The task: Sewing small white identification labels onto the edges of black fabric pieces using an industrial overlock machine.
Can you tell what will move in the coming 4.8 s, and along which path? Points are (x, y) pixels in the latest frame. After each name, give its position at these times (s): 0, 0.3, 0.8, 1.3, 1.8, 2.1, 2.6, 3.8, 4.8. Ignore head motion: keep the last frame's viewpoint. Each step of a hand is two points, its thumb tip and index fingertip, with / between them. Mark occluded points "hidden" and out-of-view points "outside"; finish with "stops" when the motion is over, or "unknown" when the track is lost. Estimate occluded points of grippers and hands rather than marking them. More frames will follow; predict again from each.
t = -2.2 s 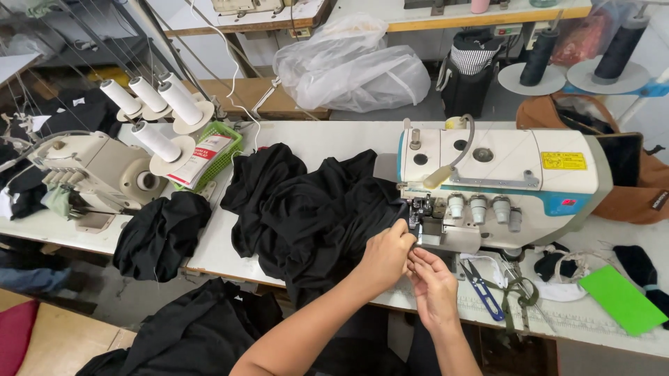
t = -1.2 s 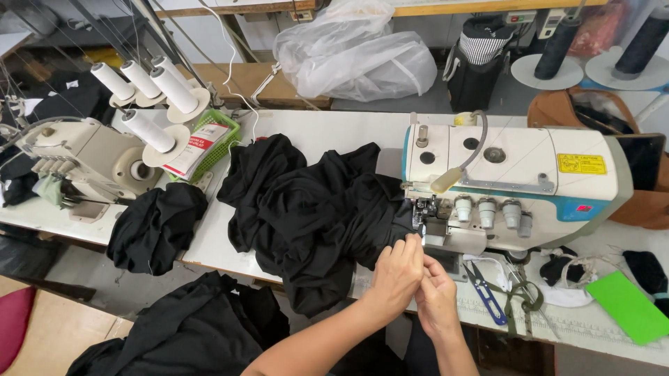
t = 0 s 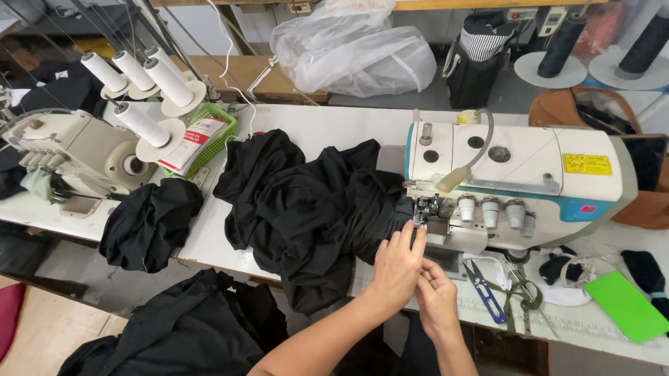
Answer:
left hand: (408, 251)/(421, 227) (399, 249)/(402, 244) (397, 241)/(401, 235) (404, 266)/(410, 261) (409, 269)/(416, 262) (412, 258)/(418, 254) (411, 250)/(420, 246) (414, 250)/(419, 240) (411, 247)/(419, 237)
right hand: (412, 271)/(410, 257) (421, 267)/(418, 257) (412, 256)/(412, 241) (414, 265)/(404, 253) (422, 266)/(416, 253) (423, 262)/(416, 247) (422, 261)/(412, 246) (425, 258)/(409, 246) (466, 289)/(461, 279)

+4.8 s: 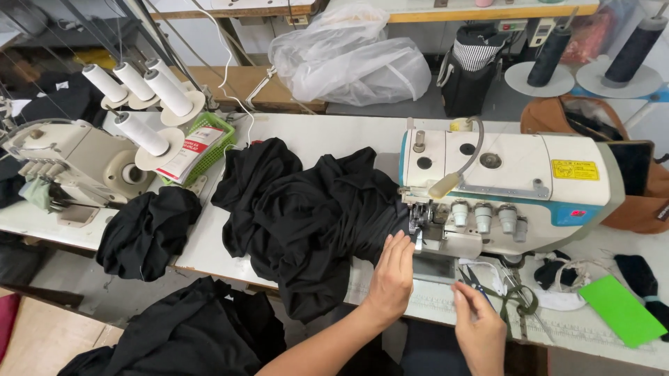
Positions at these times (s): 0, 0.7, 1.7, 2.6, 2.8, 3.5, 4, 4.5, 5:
black garment with white label: (327, 227) (327, 226) (312, 226) (323, 240) (324, 240) (321, 245) (312, 243) (293, 258) (290, 264)
blue thread snips: (479, 292) (476, 293) (420, 261) (486, 311) stops
left hand: (404, 254)/(411, 244) (401, 252)/(413, 247) (378, 228)/(381, 223) (382, 267)/(381, 268) (393, 290)/(395, 289) (397, 266)/(387, 274) (373, 268)/(373, 270) (356, 296)/(354, 288) (243, 299)/(262, 291)
right hand: (459, 296)/(454, 286) (474, 307)/(479, 298) (417, 270)/(425, 250) (445, 289)/(448, 282) (387, 292)/(409, 260) (434, 279)/(425, 279) (405, 268)/(397, 269) (388, 284)/(403, 302) (365, 290)/(369, 281)

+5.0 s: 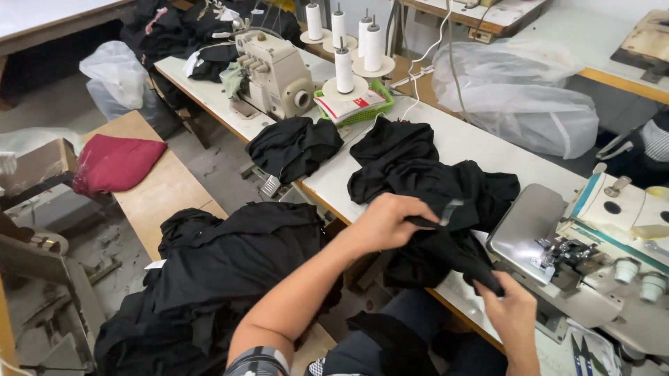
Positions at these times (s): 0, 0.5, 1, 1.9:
black garment with white label: (439, 221) (438, 229) (445, 234) (441, 236)
left hand: (414, 222)/(438, 223) (453, 272)/(449, 285) (473, 315)/(463, 319) (388, 221)/(404, 206)
right hand: (476, 284)/(481, 279) (507, 294)/(518, 278) (493, 320)/(494, 308) (514, 282)/(522, 272)

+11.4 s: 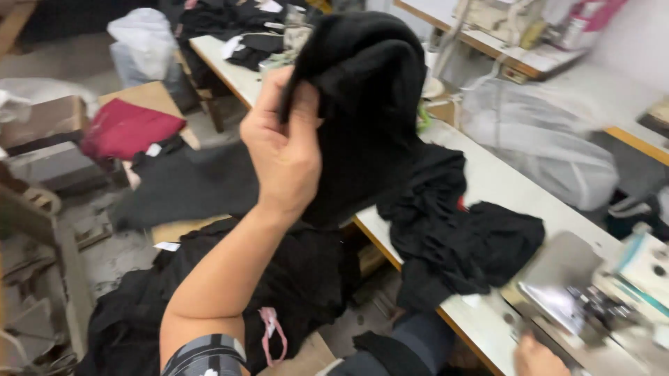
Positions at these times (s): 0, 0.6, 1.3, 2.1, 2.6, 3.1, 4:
black garment: (355, 115) (473, 247) (465, 248) (458, 257) (456, 256) (460, 259) (495, 261)
left hand: (305, 86)/(312, 89) (495, 218)/(489, 194) (428, 318)/(428, 314) (407, 314)/(397, 325) (419, 338)/(414, 344) (413, 328)/(410, 323) (430, 212)/(449, 207)
right hand: (531, 332)/(527, 354) (538, 335)/(530, 357) (446, 352)/(466, 348) (461, 369)/(457, 367) (452, 368)/(448, 367) (452, 367)/(448, 364) (582, 345)/(603, 329)

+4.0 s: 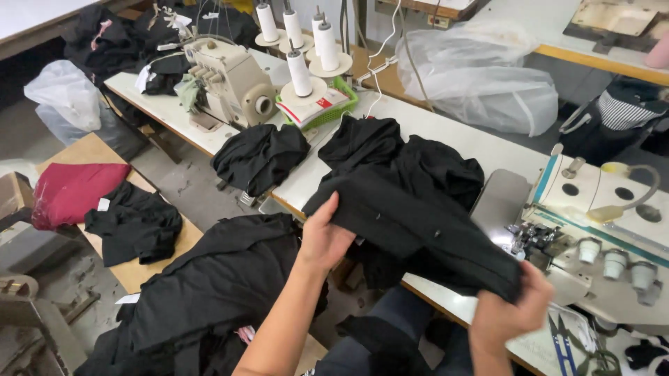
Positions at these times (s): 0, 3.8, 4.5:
black garment: (418, 225) (400, 225) (425, 227)
left hand: (338, 198)/(358, 188) (343, 214)/(384, 212) (377, 220)/(387, 216)
right hand: (504, 281)/(516, 262) (386, 320)/(410, 294) (469, 295)/(473, 284)

